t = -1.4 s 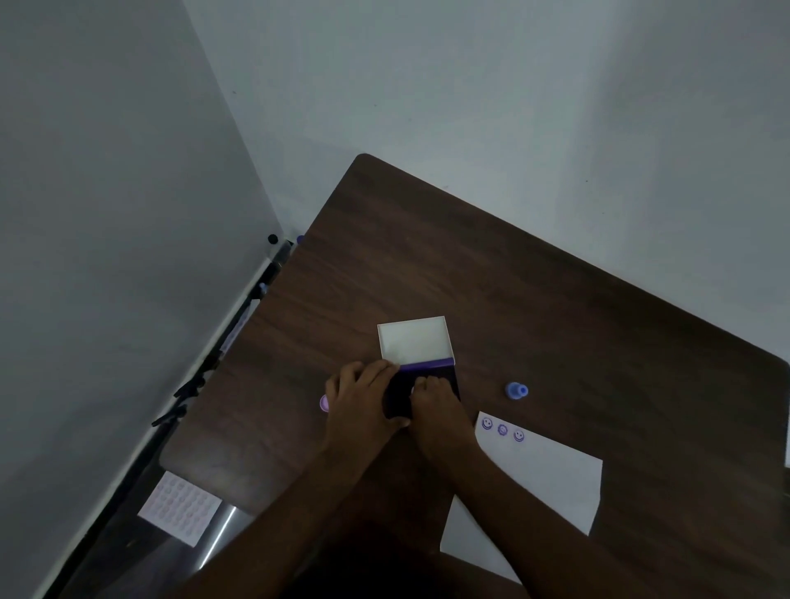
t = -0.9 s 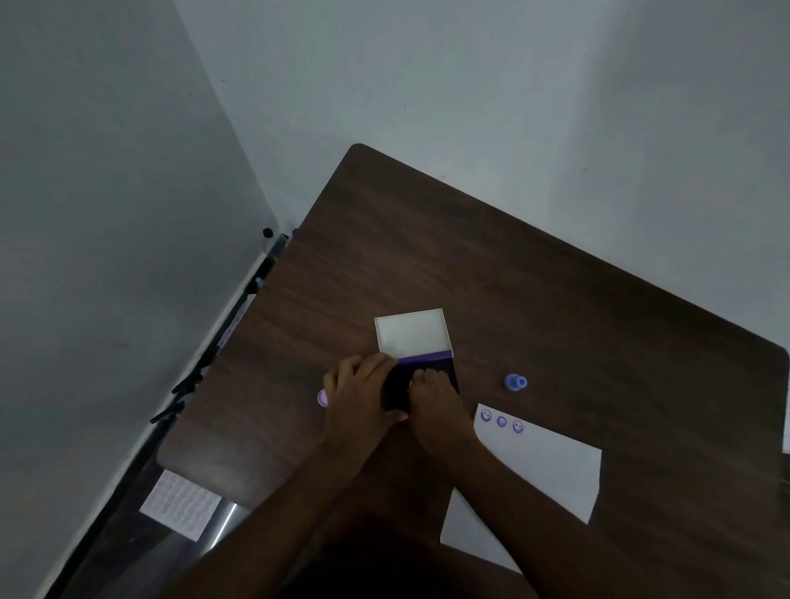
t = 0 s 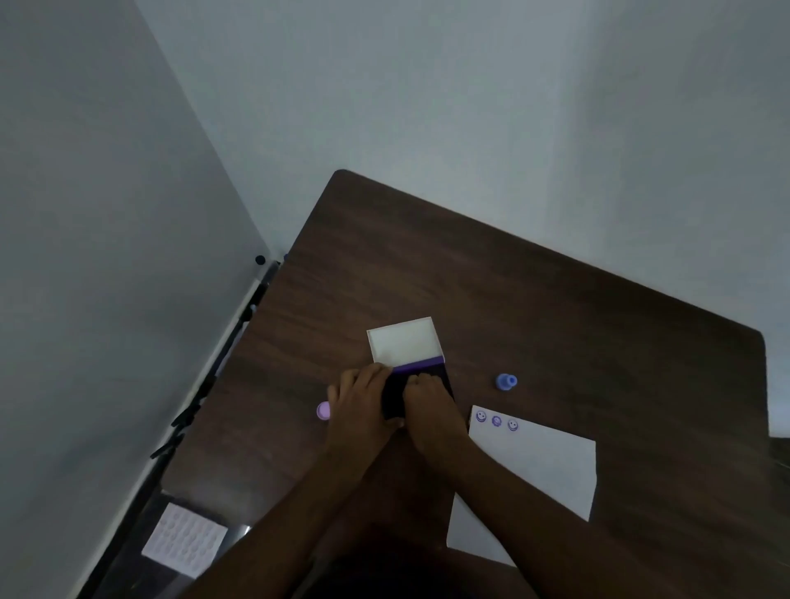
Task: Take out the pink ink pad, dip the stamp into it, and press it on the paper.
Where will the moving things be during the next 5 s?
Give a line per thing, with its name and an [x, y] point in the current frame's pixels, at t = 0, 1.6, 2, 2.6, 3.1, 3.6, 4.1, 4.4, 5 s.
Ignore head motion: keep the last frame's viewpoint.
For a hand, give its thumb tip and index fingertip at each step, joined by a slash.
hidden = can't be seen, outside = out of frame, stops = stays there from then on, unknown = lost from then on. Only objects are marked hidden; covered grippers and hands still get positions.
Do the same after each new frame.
small pink stamp: hidden [497, 406] [520, 441] [551, 442] [536, 437] [531, 435] [531, 432] hidden hidden
left hand: [406, 414]/[393, 367] [517, 427]/[495, 391] [520, 456]/[507, 416] [521, 457]/[503, 417] [516, 442]/[487, 415] [510, 442]/[480, 408] [515, 434]/[489, 412] [519, 438]/[507, 410] [512, 440]/[497, 410]
right hand: [417, 399]/[415, 395] [503, 425]/[462, 382] [538, 448]/[510, 441] [543, 437]/[552, 449] [528, 438]/[534, 441] [523, 440]/[530, 439] [522, 428]/[527, 425] [512, 441]/[523, 420] [511, 446]/[529, 421]

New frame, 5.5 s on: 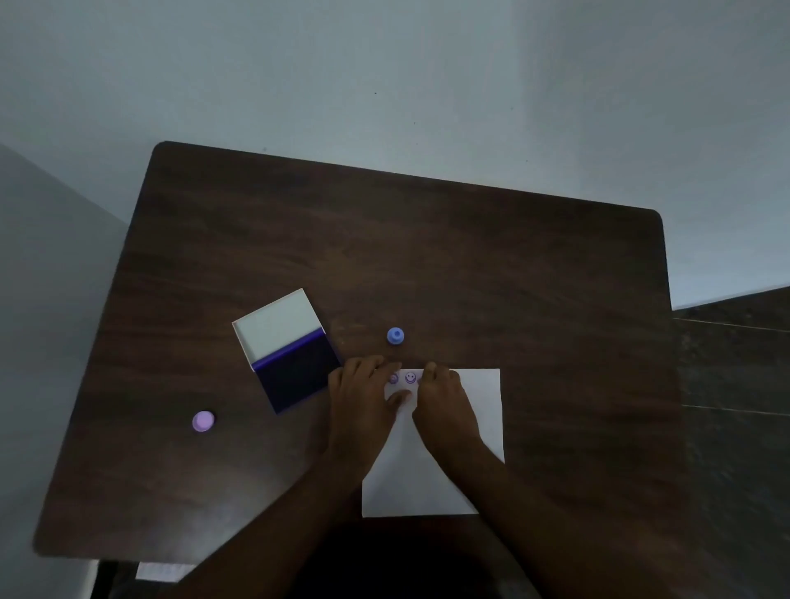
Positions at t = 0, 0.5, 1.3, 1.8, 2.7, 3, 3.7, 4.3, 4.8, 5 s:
small pink stamp: hidden hidden hidden [438, 384] [350, 401] [283, 402] [235, 414] [229, 418] stops
round pink stamp cap: [202, 421] [202, 421] [202, 421] [202, 421] [202, 421] [202, 421] [202, 421] [201, 439] [221, 426] [211, 430]
left hand: [410, 390]/[392, 356] [412, 396]/[404, 370] [414, 390]/[401, 363] [415, 386]/[407, 364] [322, 411]/[324, 388] [239, 425]/[241, 407] [210, 431]/[175, 405] [203, 442]/[191, 441] [221, 450]/[210, 436] [217, 445]/[197, 435]
right hand: [409, 399]/[429, 365] [410, 399]/[421, 371] [409, 409]/[423, 375] [423, 399]/[434, 378] [355, 402]/[353, 398] [292, 399]/[285, 395] [244, 412]/[238, 409] [233, 418]/[232, 415] [220, 434]/[230, 424] [231, 423]/[232, 419]

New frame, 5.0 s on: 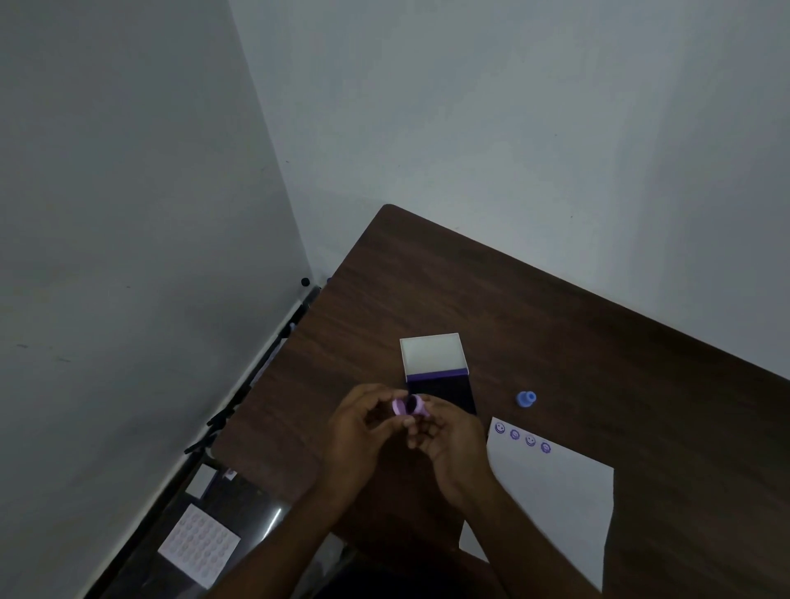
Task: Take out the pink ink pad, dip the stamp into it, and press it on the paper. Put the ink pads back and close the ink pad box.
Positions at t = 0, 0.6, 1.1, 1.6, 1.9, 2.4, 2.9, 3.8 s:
small pink stamp: [416, 405] [407, 407] [423, 409] [495, 389] [512, 385] [505, 387] [498, 390] [498, 390]
round pink stamp cap: [399, 406] [400, 407] [416, 409] [487, 389] [505, 386] [499, 390] hidden hidden
left hand: [408, 417]/[403, 402] [402, 421]/[398, 407] [424, 420]/[420, 406] [455, 412]/[455, 384] [479, 396]/[476, 375] [469, 387]/[465, 373] [398, 360]/[405, 347] [398, 352]/[403, 339]
right hand: [417, 406]/[411, 406] [411, 411]/[408, 407] [418, 406]/[417, 417] [489, 383]/[492, 390] [511, 385]/[508, 391] [502, 380]/[507, 386] [498, 366]/[497, 352] [485, 351]/[478, 349]

